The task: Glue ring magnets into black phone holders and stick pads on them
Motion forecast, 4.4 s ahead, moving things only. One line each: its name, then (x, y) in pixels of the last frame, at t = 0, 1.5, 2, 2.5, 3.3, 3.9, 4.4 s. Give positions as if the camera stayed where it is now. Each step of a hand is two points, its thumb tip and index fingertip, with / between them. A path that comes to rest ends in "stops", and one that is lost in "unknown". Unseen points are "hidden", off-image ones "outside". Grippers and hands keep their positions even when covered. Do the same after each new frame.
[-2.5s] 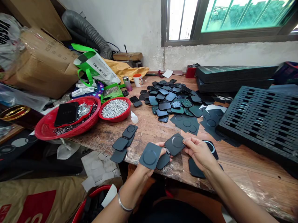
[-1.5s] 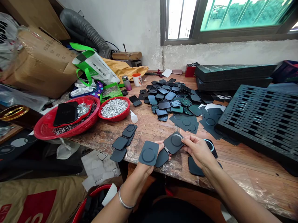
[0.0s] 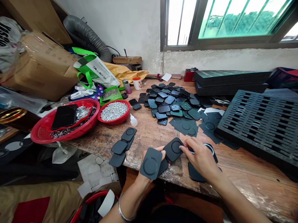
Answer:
black folding phone holder: (168, 158) (111, 142) stops
black folding phone holder: (194, 167) (194, 159) (180, 160) (170, 159) (169, 162) stops
dark pad with embossed ring: (151, 164) (161, 165) (163, 167) (166, 170) (177, 153) stops
left hand: (167, 151)/(169, 147) (182, 159)/(183, 159) unknown
right hand: (183, 147)/(187, 150) (205, 178)/(194, 165) (191, 168)/(182, 165) (176, 190)/(169, 183) (187, 147)/(183, 149) (186, 147)/(186, 152) (186, 145)/(184, 150)

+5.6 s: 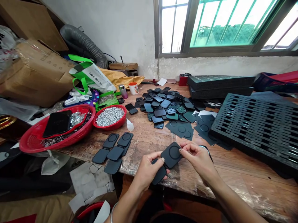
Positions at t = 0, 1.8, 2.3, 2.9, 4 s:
black folding phone holder: (165, 164) (121, 146) stops
black folding phone holder: (208, 155) (208, 168) (208, 163) (163, 156) (161, 166)
dark pad with embossed ring: (172, 154) (124, 139) stops
left hand: (167, 158)/(168, 153) (143, 152)/(143, 150) (206, 169)/(201, 162) (162, 164)/(159, 153) (171, 149)/(168, 147)
right hand: (181, 149)/(183, 155) (213, 157)/(212, 157) (214, 172)/(211, 168) (187, 144)/(185, 145) (178, 147)/(173, 143)

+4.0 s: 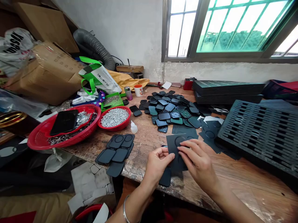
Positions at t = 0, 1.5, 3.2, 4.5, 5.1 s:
black folding phone holder: (166, 173) (166, 173) (166, 173) (178, 178) (177, 179)
dark pad with embossed ring: (176, 143) (151, 168) (66, 175) (151, 173) (152, 174)
dark pad with embossed ring: (179, 162) (179, 166) (177, 153) (187, 169) (186, 171)
white backing paper: hidden (174, 149) (85, 152) (96, 150) (96, 150)
left hand: (176, 155)/(173, 153) (174, 156)/(172, 151) (88, 148)/(69, 151) (177, 172)/(177, 165) (178, 173)/(178, 166)
right hand: (183, 154)/(179, 149) (185, 159)/(182, 154) (185, 157)/(186, 140) (191, 164)/(197, 169) (189, 165)/(194, 169)

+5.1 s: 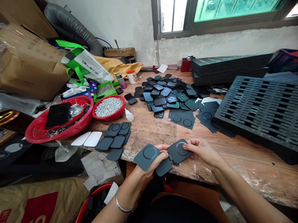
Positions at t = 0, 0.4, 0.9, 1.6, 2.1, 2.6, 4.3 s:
black folding phone holder: (170, 159) (171, 159) (170, 158) (169, 156) (169, 153) (170, 154) hidden
dark pad with embossed ring: (147, 157) (147, 157) (148, 157) (147, 159) (147, 162) (148, 163) hidden
dark pad with embossed ring: (179, 151) (179, 151) (178, 151) (176, 148) (175, 144) (176, 145) hidden
left hand: (171, 153)/(173, 147) (172, 153)/(174, 148) (172, 151)/(173, 149) (170, 149)/(171, 147) (169, 147)/(168, 142) (170, 149)/(171, 143) unknown
right hand: (182, 146)/(188, 149) (183, 146)/(189, 149) (181, 146)/(186, 149) (184, 147)/(182, 146) (186, 141)/(192, 130) (185, 140)/(193, 136) (122, 148)/(125, 145)

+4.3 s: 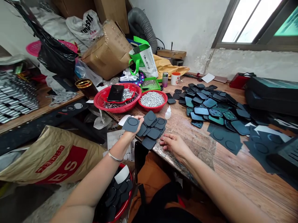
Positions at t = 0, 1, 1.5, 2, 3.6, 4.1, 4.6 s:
stack of black phone holders: (153, 133) (173, 135) (193, 139) (192, 142) hidden (98, 195) hidden
dark pad with embossed ring: hidden (152, 129) (181, 137) hidden hidden hidden hidden
right hand: (161, 138)/(162, 137) (184, 134)/(184, 130) (197, 140)/(196, 136) (211, 133)/(209, 128) (197, 148)/(197, 147) (195, 146)/(195, 148) (196, 142)/(194, 145)

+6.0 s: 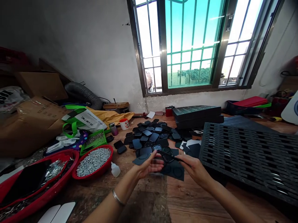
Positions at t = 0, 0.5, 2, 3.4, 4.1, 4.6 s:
dark pad with embossed ring: (142, 159) (136, 210) outside outside outside outside
black folding phone holder: (164, 154) (169, 185) (139, 203) (135, 209) stops
black folding phone holder: hidden (164, 162) (164, 161) (164, 202) (157, 216) (153, 217)
left hand: (158, 151)/(162, 158) (161, 194)/(161, 188) outside/(143, 209) (162, 212)/(166, 209) outside outside/(144, 216)
right hand: (181, 161)/(174, 156) (175, 174)/(173, 164) (168, 163)/(162, 155) (164, 196)/(164, 194) (160, 194)/(158, 190) (158, 194)/(156, 190)

